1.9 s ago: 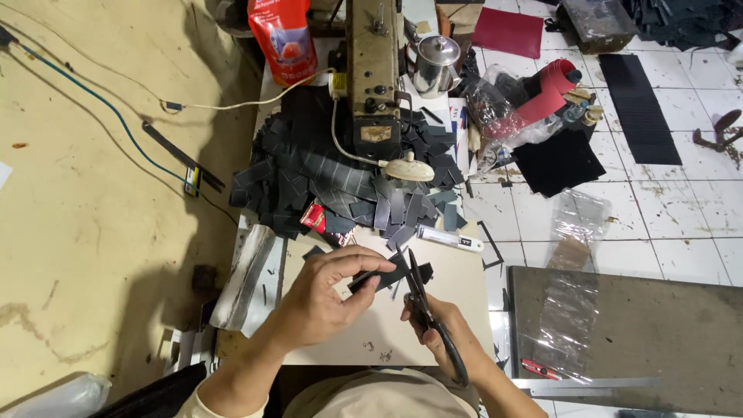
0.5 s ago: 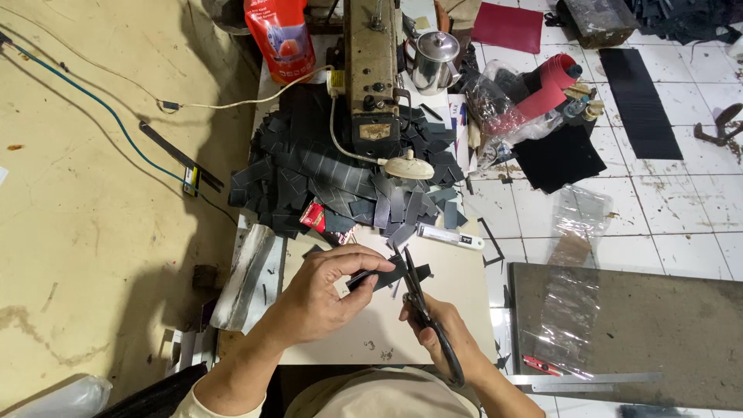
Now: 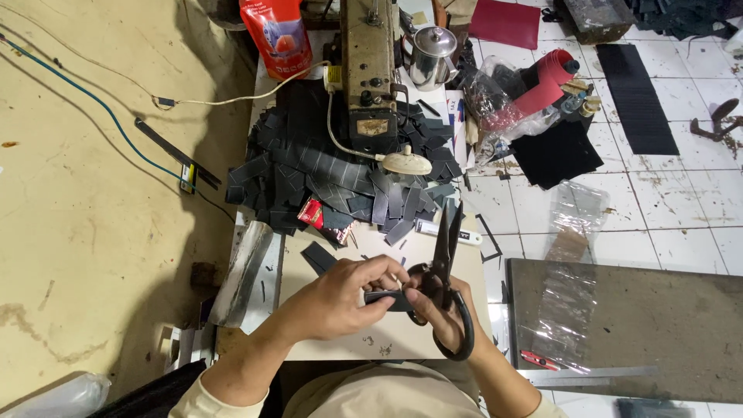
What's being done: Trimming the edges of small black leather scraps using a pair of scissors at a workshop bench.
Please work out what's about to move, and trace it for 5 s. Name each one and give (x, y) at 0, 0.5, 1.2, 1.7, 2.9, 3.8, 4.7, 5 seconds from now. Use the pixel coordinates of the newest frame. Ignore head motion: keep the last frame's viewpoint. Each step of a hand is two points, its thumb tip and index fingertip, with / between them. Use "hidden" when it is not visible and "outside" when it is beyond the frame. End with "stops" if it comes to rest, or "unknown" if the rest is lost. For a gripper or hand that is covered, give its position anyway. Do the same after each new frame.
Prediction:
large black scissors: (440, 282) (431, 284) (415, 308) (416, 305) (418, 309) (419, 307) (423, 303) (458, 287)
small black leather rectangle: (389, 301) (392, 252) (390, 249) (389, 250) (391, 254) (396, 266) stops
left hand: (391, 299)/(406, 282) (392, 268)/(379, 249) (395, 267)/(389, 240) (396, 269)/(389, 243) (401, 275)/(394, 246) (405, 286)/(402, 258) (408, 294)/(406, 264) (401, 287)/(386, 254)
right hand: (409, 292)/(410, 294) (418, 294)/(406, 296) (418, 328)/(392, 304) (423, 325)/(394, 311) (422, 330)/(405, 331) (428, 327)/(408, 329) (430, 321)/(411, 325) (474, 297)/(429, 310)

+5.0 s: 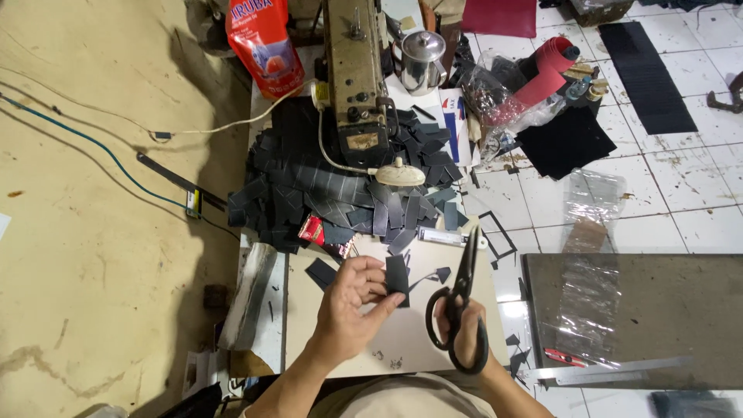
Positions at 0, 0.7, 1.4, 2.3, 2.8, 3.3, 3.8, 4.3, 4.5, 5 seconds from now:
large black scissors: (461, 296) (477, 294) (450, 279) (441, 284) (399, 280) (439, 286) (471, 262) (423, 335) (419, 327) (413, 335)
small black leather rectangle: (397, 279) (317, 277) stops
large black leather sheet with marked lines: (330, 182) (330, 182) (330, 182) (314, 204) (332, 231) (355, 261) (369, 261) (360, 261) (359, 271) (346, 277)
left hand: (400, 302)/(382, 270) (404, 303)/(441, 277) (412, 403)/(429, 377) (338, 258)/(339, 263) (373, 292)/(372, 291) (346, 271)/(344, 265) (395, 280)/(389, 251) (386, 272)/(358, 238) (386, 279)/(370, 252) (374, 279)/(354, 257)
right hand: (477, 307)/(434, 321) (488, 303)/(449, 309) (452, 280)/(430, 298) (434, 284)/(418, 304) (384, 289)/(388, 299) (423, 306)/(429, 314) (449, 268)/(446, 286) (435, 354)/(401, 350) (427, 349)/(397, 335) (418, 357)/(396, 342)

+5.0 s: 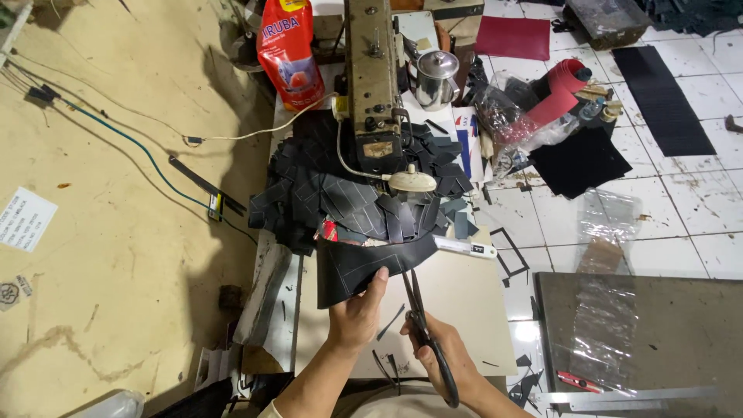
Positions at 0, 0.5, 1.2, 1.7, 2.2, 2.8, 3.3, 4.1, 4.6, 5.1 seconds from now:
large black scissors: (420, 327) (417, 323) (416, 318) (415, 318) (420, 316) (463, 278) (449, 310) (405, 320) stops
large black leather sheet with marked lines: (358, 268) (358, 281) (356, 279) (356, 279) (358, 281) (373, 276) (346, 265) (348, 279) stops
left hand: (384, 273)/(366, 251) (391, 288)/(374, 261) (387, 285)/(368, 258) (386, 286)/(368, 261) (393, 287)/(378, 264) (388, 287)/(380, 242) (365, 265)/(363, 248) (381, 284)/(373, 268) stops
right hand: (424, 346)/(403, 336) (421, 340)/(398, 327) (419, 337)/(402, 335) (416, 335)/(406, 343) (423, 330)/(407, 337) (432, 288)/(432, 298) (446, 313)/(423, 323) (403, 334)/(387, 326) (407, 335)/(394, 334) (409, 336)/(398, 341)

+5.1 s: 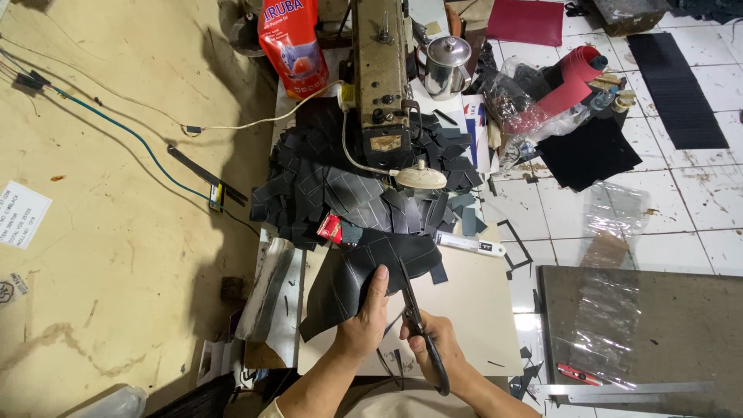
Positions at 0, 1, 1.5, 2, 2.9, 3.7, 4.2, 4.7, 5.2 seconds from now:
large black scissors: (416, 318) (423, 318) (426, 316) (426, 317) (425, 316) (495, 297) (453, 285) (462, 277) (449, 281)
large black leather sheet with marked lines: (354, 278) (358, 295) (360, 298) (361, 299) (361, 306) (337, 297) stops
narrow black leather offcut: (439, 274) (439, 274) (439, 274) (439, 274) (439, 274) (431, 262) (419, 282) (404, 305) hidden
left hand: (389, 286)/(383, 269) (401, 299)/(396, 277) (401, 306)/(401, 286) (402, 313)/(403, 292) (402, 303)/(403, 280) (447, 291)/(435, 265) (422, 279)/(421, 275) (409, 294)/(407, 280) (418, 322)/(416, 318)
right hand: (417, 340)/(404, 341) (423, 337)/(409, 337) (427, 336)/(409, 334) (425, 335)/(411, 336) (421, 330)/(415, 342) (476, 295)/(473, 314) (458, 310)/(465, 287) (456, 293)/(471, 287) (449, 303)/(464, 287)

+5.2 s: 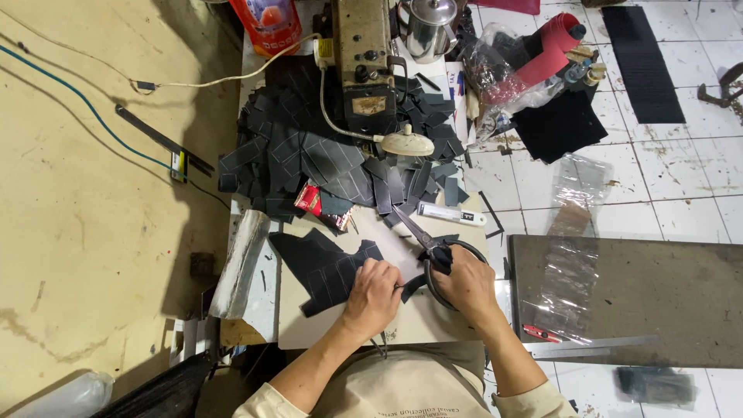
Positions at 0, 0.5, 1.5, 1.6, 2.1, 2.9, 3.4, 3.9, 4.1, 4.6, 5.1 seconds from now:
large black scissors: (432, 250) (438, 244) (463, 243) (465, 241) (446, 251) (441, 263) (420, 294) stops
angular black leather piece: (413, 286) (413, 286) (431, 296) (428, 332) (420, 275) (399, 266) (387, 238) (391, 234) (392, 233) (395, 235) (401, 243)
left hand: (401, 291)/(399, 287) (392, 258)/(400, 242) (421, 299)/(427, 285) (419, 328)/(427, 305) (406, 286)/(418, 274) (398, 265)/(401, 242) (393, 252)/(384, 219) (396, 252)/(387, 219) (396, 250)/(387, 218) (396, 253)/(386, 220) (399, 262)/(389, 226)
right hand: (431, 271)/(446, 256) (437, 258)/(449, 252) (448, 252)/(458, 250) (449, 251)/(457, 251) (424, 261)/(440, 278) (416, 270)/(422, 282) (429, 315)/(395, 297) (428, 313)/(398, 300) (428, 312)/(401, 306) (425, 313)/(404, 315) (427, 314)/(406, 316)

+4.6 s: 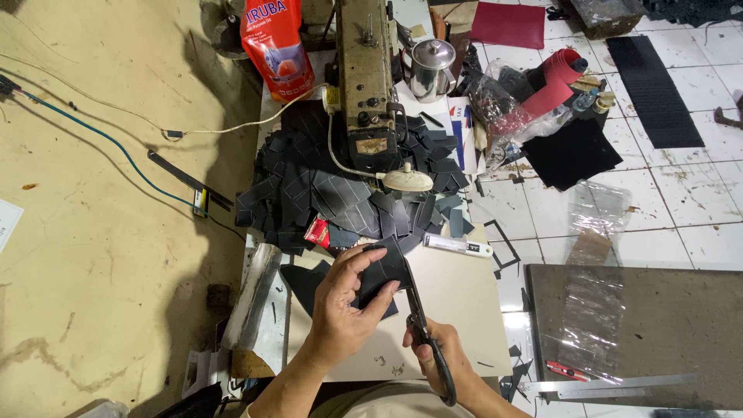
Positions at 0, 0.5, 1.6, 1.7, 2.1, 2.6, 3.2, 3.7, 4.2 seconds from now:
large black scissors: (419, 323) (421, 325) (429, 322) (430, 322) (440, 310) (466, 287) (415, 337) (412, 331) (412, 331)
angular black leather piece: (382, 269) (385, 275) (395, 297) (395, 297) (393, 304) (403, 277) (381, 252) (386, 262) (388, 261)
left hand: (394, 285)/(383, 253) (397, 294)/(386, 260) (408, 316)/(405, 282) (407, 316)/(403, 280) (403, 321)/(406, 285) (405, 307)/(378, 259) (381, 279)/(376, 262) (385, 291)/(382, 274) (385, 290)/(382, 273)
right hand: (426, 346)/(408, 348) (427, 347)/(409, 349) (435, 345)/(415, 341) (435, 344)/(416, 342) (441, 329)/(421, 332) (428, 294)/(432, 303) (427, 356)/(394, 350) (416, 354)/(396, 342) (420, 355)/(399, 348)

